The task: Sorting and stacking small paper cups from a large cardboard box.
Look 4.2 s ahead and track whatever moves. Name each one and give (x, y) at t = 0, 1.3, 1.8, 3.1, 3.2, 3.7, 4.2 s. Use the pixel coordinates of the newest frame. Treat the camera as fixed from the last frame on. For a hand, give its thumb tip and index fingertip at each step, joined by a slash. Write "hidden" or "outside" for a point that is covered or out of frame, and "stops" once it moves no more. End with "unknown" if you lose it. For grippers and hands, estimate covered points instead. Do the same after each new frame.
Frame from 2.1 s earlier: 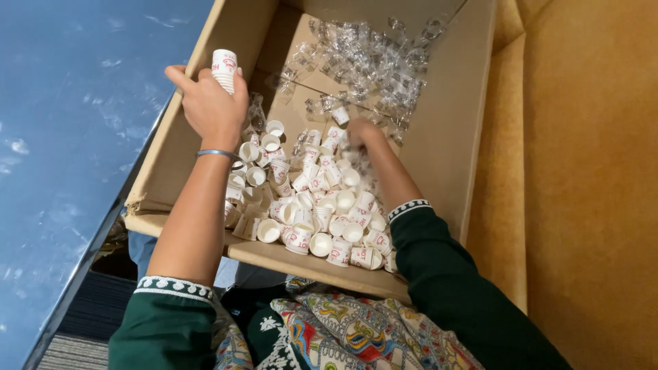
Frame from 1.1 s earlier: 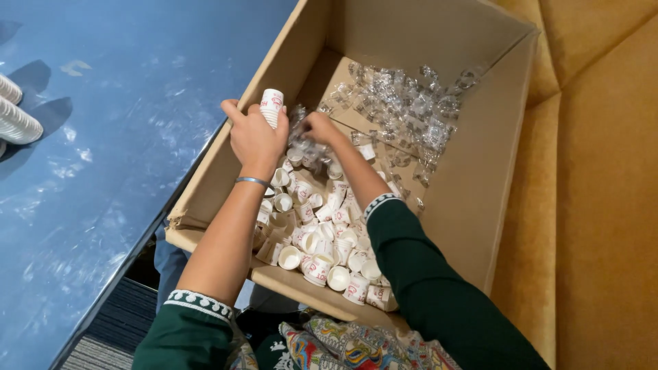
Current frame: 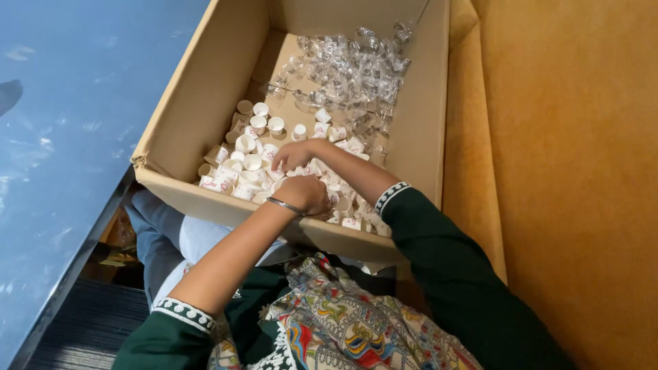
right hand: (289, 170)/(275, 169) (328, 167)/(320, 148) (326, 189)/(303, 184) (330, 205)/(323, 210) (329, 204)/(320, 209) (330, 207)/(318, 210) (329, 204)/(314, 205)

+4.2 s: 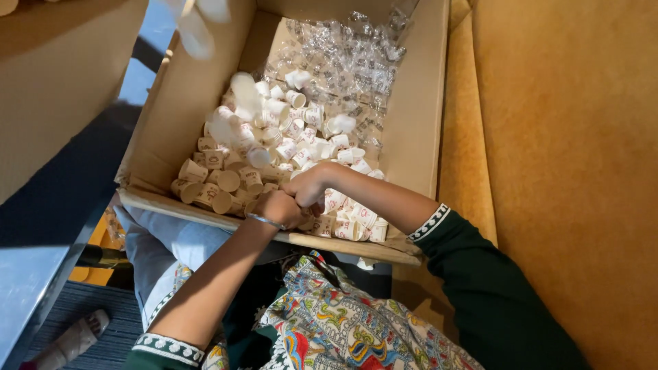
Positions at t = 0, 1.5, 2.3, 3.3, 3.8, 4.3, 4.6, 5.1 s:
left hand: (308, 220)/(296, 210) (303, 219)/(305, 210) (304, 214)/(297, 202) (302, 217)/(301, 200) (300, 215)/(298, 198) (297, 212)/(293, 199) (301, 213)/(299, 197) (300, 210)/(298, 197)
right hand: (304, 209)/(290, 211) (304, 204)/(285, 201) (298, 203)/(274, 184) unknown

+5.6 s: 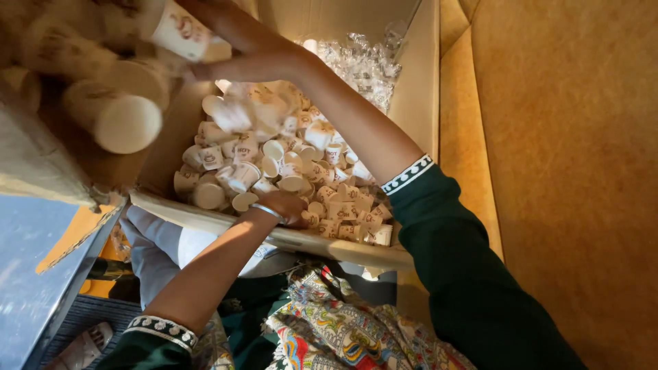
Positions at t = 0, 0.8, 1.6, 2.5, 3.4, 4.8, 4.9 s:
left hand: (303, 226)/(305, 211) (305, 221)/(303, 207) (304, 220)/(301, 213) (314, 228)/(313, 209) (313, 235)/(314, 217) (315, 234)/(308, 221) (312, 226)/(312, 218)
right hand: (185, 67)/outside (253, 90)/(241, 61) (276, 163)/(259, 129) (293, 143)/(286, 116) (331, 132)/(335, 125) (354, 167)/(343, 154) (354, 169)/(339, 153)

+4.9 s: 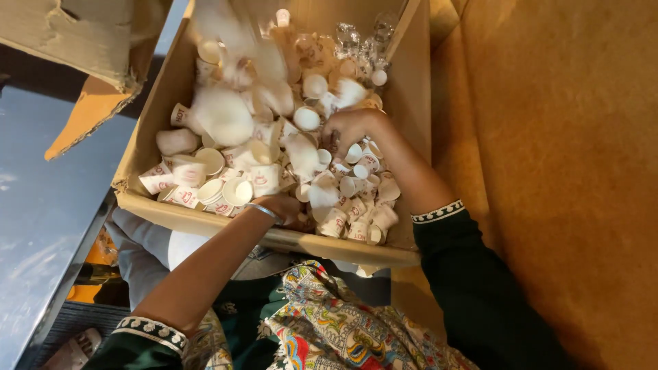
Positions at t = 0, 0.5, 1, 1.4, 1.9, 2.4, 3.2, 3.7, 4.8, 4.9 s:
stack of white paper cups: hidden hidden hidden hidden hidden hidden hidden hidden (305, 150) (302, 164)
bunch of crumpled clear plastic wrappers: (362, 43) (362, 43) (362, 43) (362, 43) (362, 43) (362, 43) (362, 43) (362, 43) (372, 41) (375, 33)
left hand: (301, 221)/(301, 214) (293, 226)/(295, 220) (289, 226)/(290, 221) (286, 228)/(287, 222) (281, 228)/(281, 223) (282, 226)/(282, 223) (301, 231)/(299, 216) (313, 225)/(307, 208) (309, 151)/(298, 137) (302, 156)/(295, 148)
right hand: (342, 164)/(328, 148) (343, 162)/(334, 154) (338, 138)/(335, 127) (310, 119)/(308, 108) (222, 160)/(198, 125) (311, 162)/(303, 139) (332, 179)/(318, 158) (306, 144)/(306, 126) (375, 47)/(392, 32) (370, 49)/(388, 31)

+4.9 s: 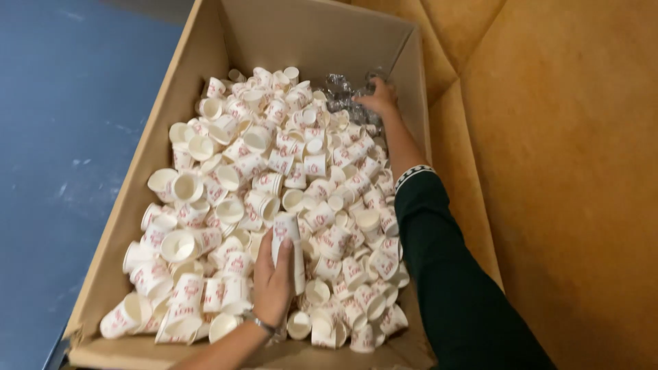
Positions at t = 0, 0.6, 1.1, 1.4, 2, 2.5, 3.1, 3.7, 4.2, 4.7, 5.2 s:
stack of white paper cups: (288, 247) (293, 267) (297, 283) (292, 273) (284, 240) (292, 236) (295, 226) (299, 208) (274, 184) (272, 186) (266, 188)
bunch of crumpled clear plastic wrappers: (355, 97) (384, 99) (356, 94) (353, 97) (352, 108) (361, 96) (341, 94) (361, 81) (337, 135) (320, 135) (347, 146)
right hand: (354, 99)/(372, 80) (355, 115)/(347, 98) (366, 87)/(369, 82) (354, 116)/(355, 104) (356, 113)/(363, 107) (331, 89)/(331, 83) (344, 90)/(345, 83) (385, 76)/(388, 63) (334, 144)/(335, 137) (312, 158)/(314, 154) (364, 105)/(368, 99)

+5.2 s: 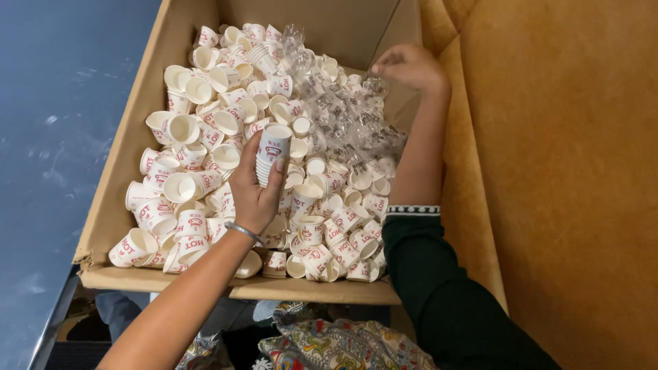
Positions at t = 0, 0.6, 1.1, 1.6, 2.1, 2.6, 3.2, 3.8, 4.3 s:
stack of white paper cups: (272, 154) (274, 170) (275, 169) (274, 160) (280, 159) (233, 139) (261, 118) (264, 128) (269, 139)
large open cardboard box: (272, 142) (272, 142) (272, 142) (272, 142) (272, 142) (272, 142) (293, 165) (299, 165) (298, 168)
clear plastic sleeve: hidden hidden (364, 77) (395, 41) (373, 111) hidden hidden hidden hidden
left hand: (279, 161)/(261, 133) (280, 175)/(267, 156) (280, 177)/(267, 156) (280, 165)/(263, 141) (290, 163)/(271, 136) (241, 143)/(219, 122) (267, 123)/(244, 92) (273, 136)/(250, 106) (278, 145)/(256, 117)
right hand: (374, 71)/(378, 65) (356, 69)/(366, 60) (364, 66)/(367, 67) (402, 19)/(398, 17) (412, 89)/(420, 74) (316, 223)/(307, 225) (311, 341)/(316, 318) (303, 347)/(324, 334) (296, 345)/(323, 336)

